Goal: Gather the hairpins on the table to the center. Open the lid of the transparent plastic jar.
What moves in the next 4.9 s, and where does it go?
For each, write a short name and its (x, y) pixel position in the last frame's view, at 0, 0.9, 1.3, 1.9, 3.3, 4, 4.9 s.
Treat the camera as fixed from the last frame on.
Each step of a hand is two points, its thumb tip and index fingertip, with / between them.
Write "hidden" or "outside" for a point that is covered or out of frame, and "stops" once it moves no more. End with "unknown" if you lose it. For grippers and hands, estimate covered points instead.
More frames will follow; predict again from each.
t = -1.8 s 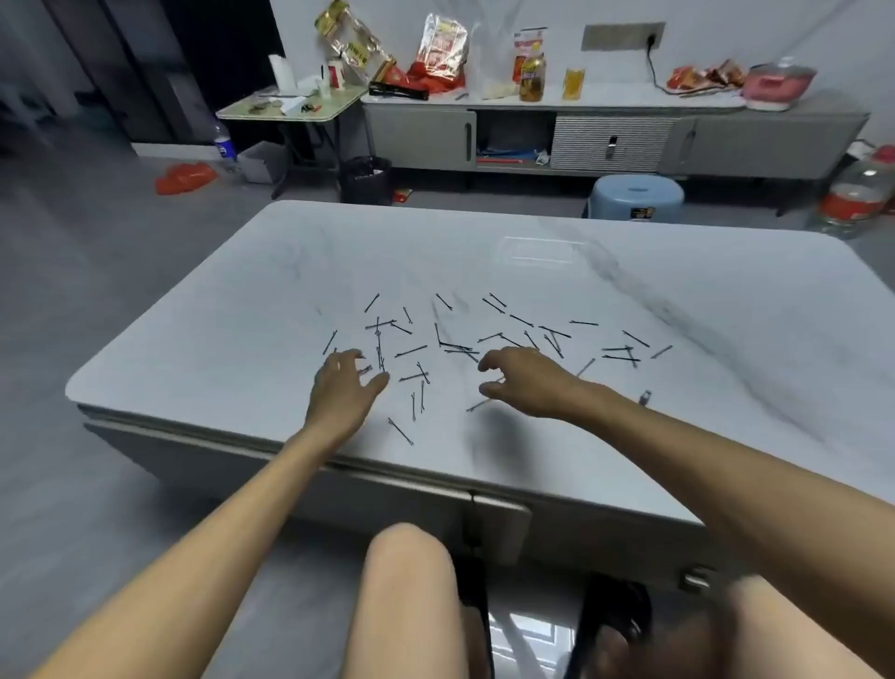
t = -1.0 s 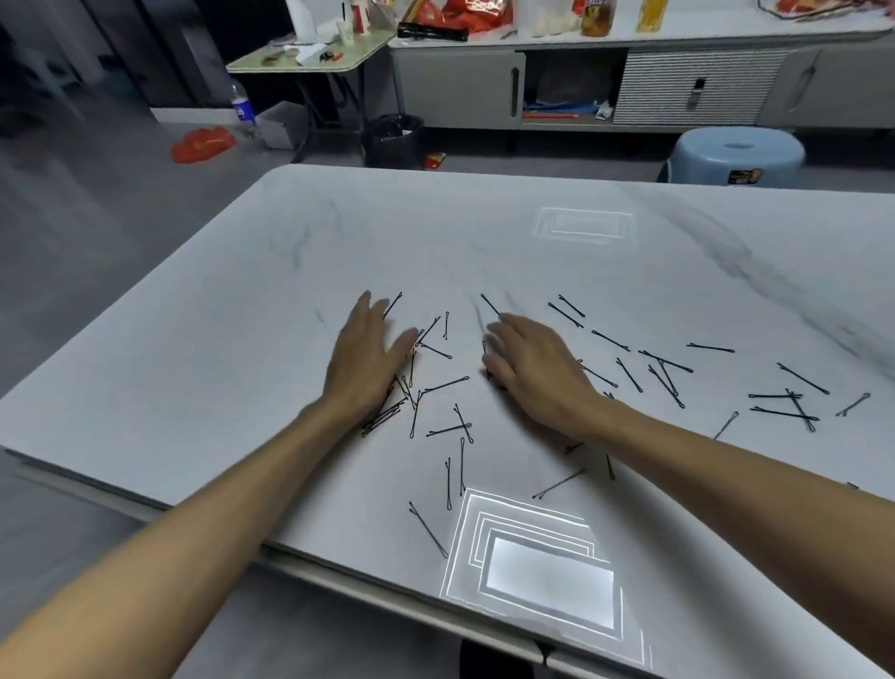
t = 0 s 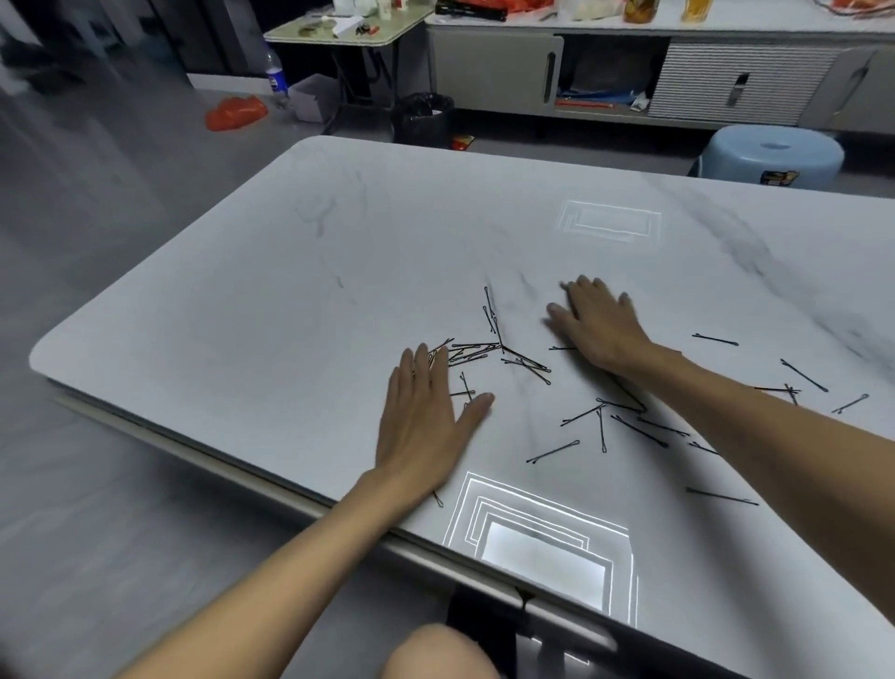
black hairpins: (538, 378) (590, 388) (615, 393) (640, 398) (649, 422) (657, 414) (657, 414)
wide flat black hair clip: (829, 510) (829, 510) (829, 510) (740, 460) (689, 430) hidden (717, 427)
left hand: (484, 393)/(437, 343) (544, 378)/(513, 337) (587, 379)/(565, 337) (626, 392)/(601, 350) (639, 528)/(606, 381) (884, 537)/(859, 479) outside
right hand: (551, 309)/(565, 306) (734, 360)/(740, 358) (737, 377)/(733, 361) (699, 376)/(712, 350) (660, 429)/(669, 367) outside outside

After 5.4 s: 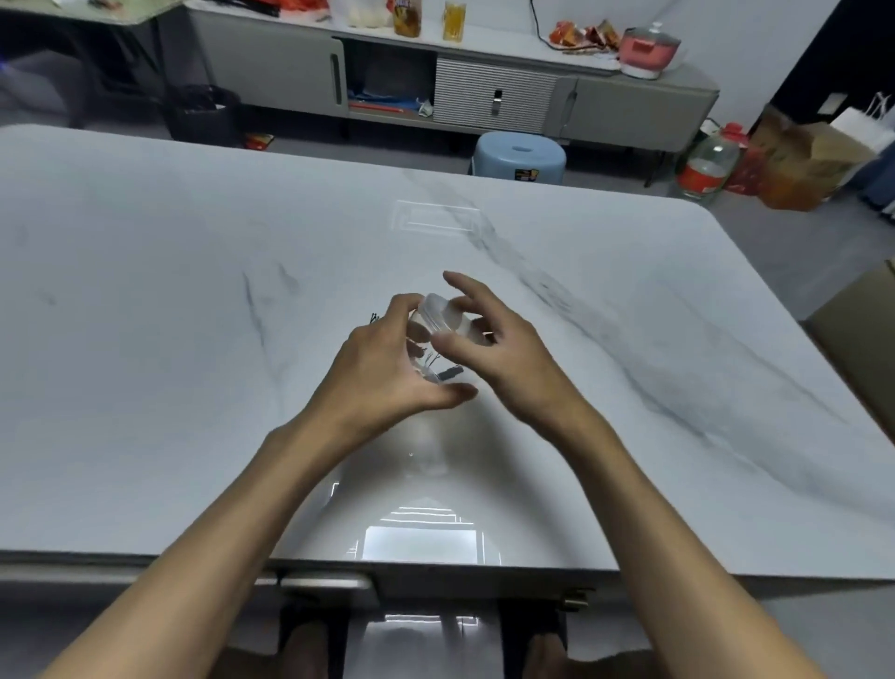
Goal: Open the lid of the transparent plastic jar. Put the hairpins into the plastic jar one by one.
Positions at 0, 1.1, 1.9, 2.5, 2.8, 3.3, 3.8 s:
transparent plastic jar: (436, 344) (483, 370) (479, 361) (487, 345) (475, 357) (276, 313) (295, 314)
translucent round jar lid: (453, 325) (508, 369) (565, 333) (601, 412) stops
wide flat black hair clip: (449, 372) (449, 372) (449, 372) (449, 372) (449, 372) (449, 372) (443, 391)
left hand: (475, 389)/(442, 309) (495, 428)/(491, 326) (493, 404)/(464, 317) (496, 389)/(460, 302) (469, 409)/(463, 308) (333, 330)/(263, 276) (351, 337)/(288, 277)
right hand: (432, 336)/(443, 279) (513, 423)/(468, 331) (537, 374)/(574, 297) (630, 399)/(622, 370) (507, 346)/(489, 336) (425, 362)/(418, 350) (442, 379)/(428, 373)

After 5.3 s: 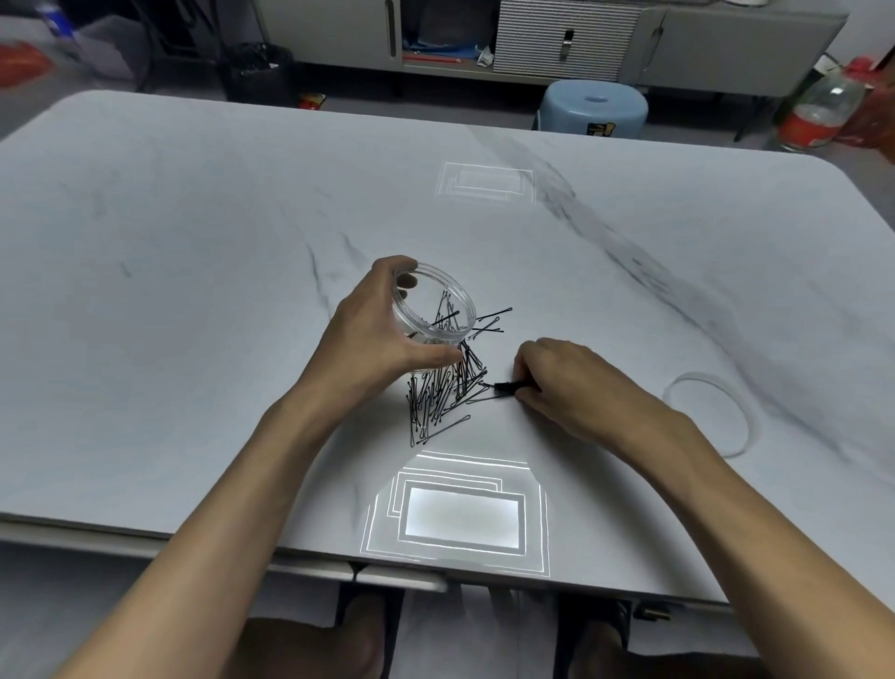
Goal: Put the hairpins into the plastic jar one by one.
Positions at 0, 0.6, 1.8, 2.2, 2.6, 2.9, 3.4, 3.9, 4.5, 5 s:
transparent plastic jar: (431, 309) (432, 310) (471, 330) (409, 298) (409, 297) (416, 302) (413, 298) (390, 293) (408, 294) (413, 297)
left hand: (463, 354)/(418, 264) (463, 354)/(418, 263) (497, 380)/(464, 283) (447, 330)/(387, 252) (446, 332)/(387, 252) (451, 341)/(400, 256) (448, 339)/(390, 251) (428, 329)/(365, 248) (446, 331)/(384, 249) (452, 334)/(390, 252)
right hand: (516, 380)/(525, 379) (507, 382)/(511, 378) (504, 311)/(481, 290) (502, 336)/(493, 310) (526, 338)/(510, 331) (537, 304)/(521, 299) (486, 299)/(484, 305) (496, 338)/(484, 336) (517, 344)/(513, 350) (529, 330)/(518, 325)

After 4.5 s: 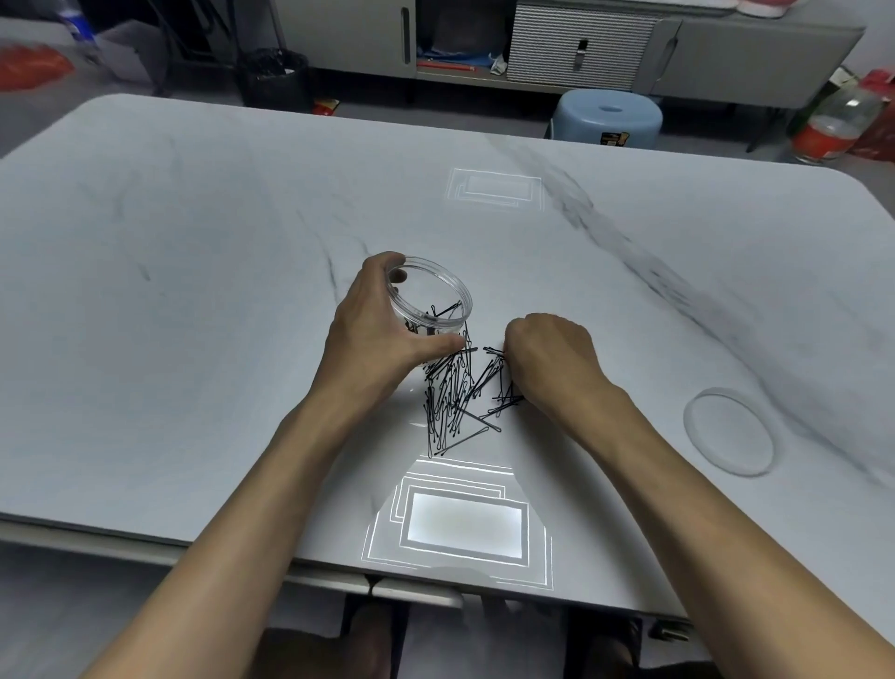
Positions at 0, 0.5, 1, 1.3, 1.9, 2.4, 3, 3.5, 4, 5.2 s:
transparent plastic jar: (429, 304) (434, 307) (456, 319) (437, 308) (445, 312) (457, 322) stops
left hand: (467, 342)/(406, 258) (474, 345)/(411, 260) (489, 370)/(444, 274) (472, 352)/(415, 263) (478, 353)/(423, 264) (487, 370)/(443, 277) (487, 368)/(441, 275) (488, 372)/(445, 279) (482, 360)/(430, 269) (483, 365)/(437, 273)
right hand: (536, 355)/(533, 361) (548, 341)/(538, 336) (475, 308)/(465, 293) (518, 387)/(506, 373) (558, 362)/(539, 367) (539, 281)/(526, 275) (526, 403)/(522, 400) (561, 319)/(557, 314) (513, 350)/(508, 327) (527, 293)/(522, 286)

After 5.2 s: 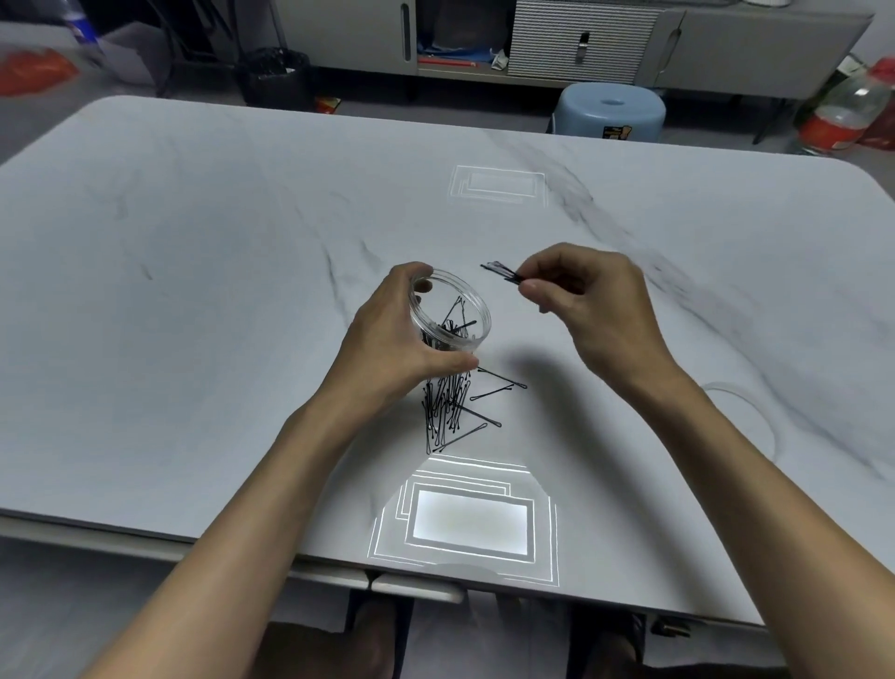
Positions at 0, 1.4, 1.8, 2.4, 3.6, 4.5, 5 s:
transparent plastic jar: (449, 316) (447, 307) (413, 289) (410, 292) (407, 289) (380, 284) (359, 280)
left hand: (480, 362)/(433, 270) (480, 361)/(435, 263) (450, 331)/(386, 247) (448, 332)/(385, 250) (443, 326)/(379, 247) (420, 319)/(353, 240) (396, 312)/(329, 239)
right hand: (524, 289)/(518, 281) (470, 307)/(460, 292) (461, 448)/(475, 409) (507, 350)/(502, 350) (487, 362)/(486, 366) (454, 296)/(487, 324) (481, 327)/(481, 332)

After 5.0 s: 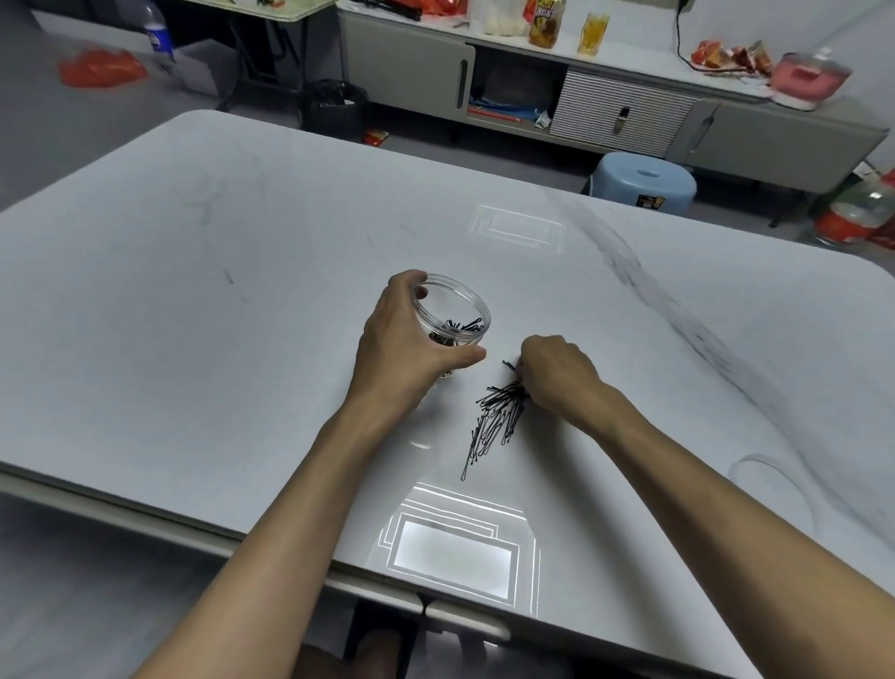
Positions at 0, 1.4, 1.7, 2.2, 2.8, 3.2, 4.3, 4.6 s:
transparent plastic jar: (450, 316) (417, 304) (426, 313) (381, 301) (400, 301) (432, 304) (497, 344) (506, 347)
left hand: (482, 350)/(426, 275) (454, 331)/(391, 265) (460, 343)/(402, 274) (421, 326)/(356, 262) (433, 327)/(372, 262) (465, 331)/(408, 264) (527, 392)/(490, 304) (534, 395)/(497, 305)
right hand: (539, 372)/(540, 377) (581, 398)/(563, 392) (530, 313)/(518, 316) (445, 316)/(445, 311) (519, 366)/(506, 370) (505, 389)/(506, 391) (559, 334)/(556, 332) (560, 329)/(551, 321)

